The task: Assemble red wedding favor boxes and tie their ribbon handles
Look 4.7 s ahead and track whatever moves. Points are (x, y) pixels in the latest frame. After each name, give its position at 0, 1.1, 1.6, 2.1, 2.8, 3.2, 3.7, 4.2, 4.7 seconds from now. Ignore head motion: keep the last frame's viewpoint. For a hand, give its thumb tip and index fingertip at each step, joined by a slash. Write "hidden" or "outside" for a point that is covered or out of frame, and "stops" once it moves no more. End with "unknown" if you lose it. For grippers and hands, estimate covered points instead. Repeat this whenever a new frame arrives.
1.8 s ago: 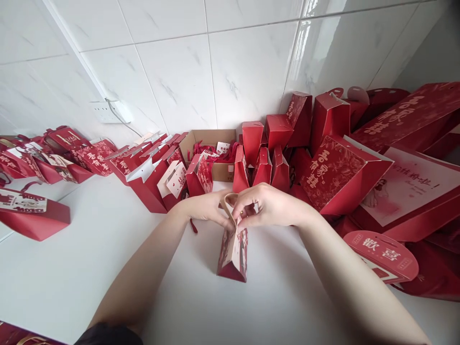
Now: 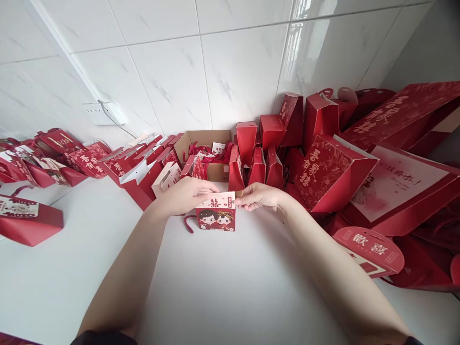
red favor box with cartoon couple: (216, 213) (231, 213) (231, 212) (234, 222) (237, 215) stops
gold ribbon handle: (238, 195) (232, 181) (228, 182) (230, 197) (231, 185) (224, 179) stops
left hand: (210, 194)/(219, 196) (233, 197)/(239, 190) (234, 197)/(240, 189) (233, 209)/(238, 208) (237, 199)/(239, 193) (233, 191)/(234, 194) (232, 193)/(234, 195) (236, 192)/(225, 203) (236, 192)/(219, 204)
right hand: (237, 205)/(236, 205) (234, 191)/(235, 194) (233, 190)/(233, 195) (258, 184)/(253, 193) (258, 185)/(258, 192) (247, 195)/(241, 198) (243, 203)/(232, 204) (241, 192)/(241, 194) (217, 276)/(211, 281)

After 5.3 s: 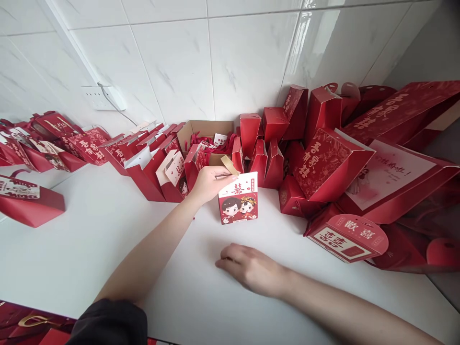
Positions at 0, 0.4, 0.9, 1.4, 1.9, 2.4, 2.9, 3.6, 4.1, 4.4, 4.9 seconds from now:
gold ribbon handle: (229, 166) (229, 167) (233, 169) (234, 171) (235, 172) (243, 171) (253, 180) (244, 184) (240, 184) (243, 183) (238, 181)
left hand: (239, 178)/(239, 177) (240, 179)/(237, 178) (242, 184)/(240, 183) (243, 185)/(241, 183) (245, 187)/(242, 186) (244, 188)/(244, 185) (243, 191)/(245, 187) (246, 193)/(245, 193) (244, 191)/(240, 195) stops
right hand: (226, 264)/(218, 263) (244, 177)/(243, 176) (247, 183)/(245, 182) (246, 184)/(247, 183) (248, 182)/(247, 181) (249, 184)/(250, 186) (251, 192)/(249, 191) (253, 190)/(252, 193) (249, 190)/(247, 192) (250, 190)/(249, 191) (248, 189)/(245, 190)

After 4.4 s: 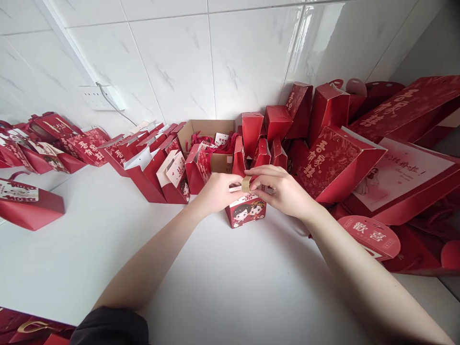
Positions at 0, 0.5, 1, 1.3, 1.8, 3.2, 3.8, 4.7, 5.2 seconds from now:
gold ribbon handle: (247, 184) (242, 182) (244, 177) (243, 176) (242, 176) (248, 175) (249, 177) (253, 179) (252, 187)
left hand: (248, 193)/(245, 194) (247, 190)/(242, 194) (246, 189)/(244, 189) (247, 188)/(242, 190) (248, 185)/(244, 187) (245, 189)/(247, 190) (244, 190)/(242, 177) (243, 189)/(243, 192) (245, 183)/(245, 192)
right hand: (253, 190)/(253, 192) (252, 190)/(249, 191) (252, 187)/(250, 190) (252, 186)/(249, 188) (247, 189)/(244, 186) (252, 185)/(255, 180) (255, 187)/(249, 195) (251, 200)/(240, 200) (261, 192)/(258, 195)

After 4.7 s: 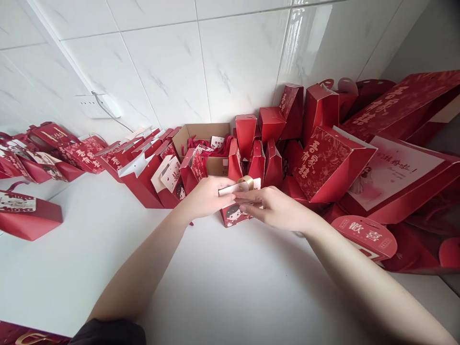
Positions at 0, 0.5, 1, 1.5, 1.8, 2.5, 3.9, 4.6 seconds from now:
right hand: (245, 204)/(234, 204) (255, 196)/(252, 199) (250, 192)/(251, 196) (252, 189)/(246, 192) (247, 196)/(244, 195) (247, 190)/(249, 190) (252, 190)/(258, 192) (248, 189)/(252, 184)

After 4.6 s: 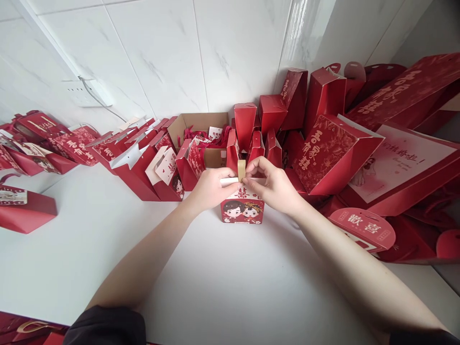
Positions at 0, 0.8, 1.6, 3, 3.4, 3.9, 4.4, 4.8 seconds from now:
right hand: (246, 182)/(249, 176) (242, 179)/(241, 178) stops

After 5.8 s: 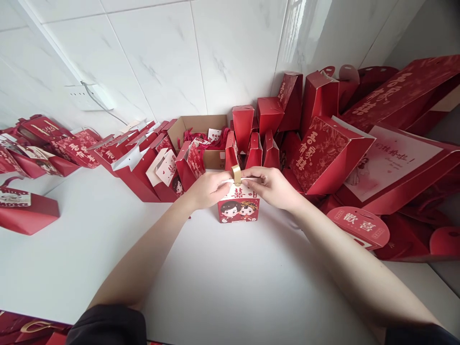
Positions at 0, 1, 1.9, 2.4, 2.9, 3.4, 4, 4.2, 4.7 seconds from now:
left hand: (230, 184)/(236, 187) (239, 185)/(232, 190) (239, 184)/(237, 186) (237, 183)/(236, 186) (237, 185)/(233, 192) (242, 188)/(242, 185) (241, 187)/(237, 191) (240, 188)/(238, 191) (238, 184)/(234, 190)
right hand: (245, 181)/(234, 178) (245, 184)/(238, 182) (244, 182)/(246, 184) (243, 184)/(246, 185) (242, 182)/(249, 189) (243, 180)/(239, 181) (249, 172)/(239, 169) (247, 172)/(239, 168) (241, 180)/(245, 186)

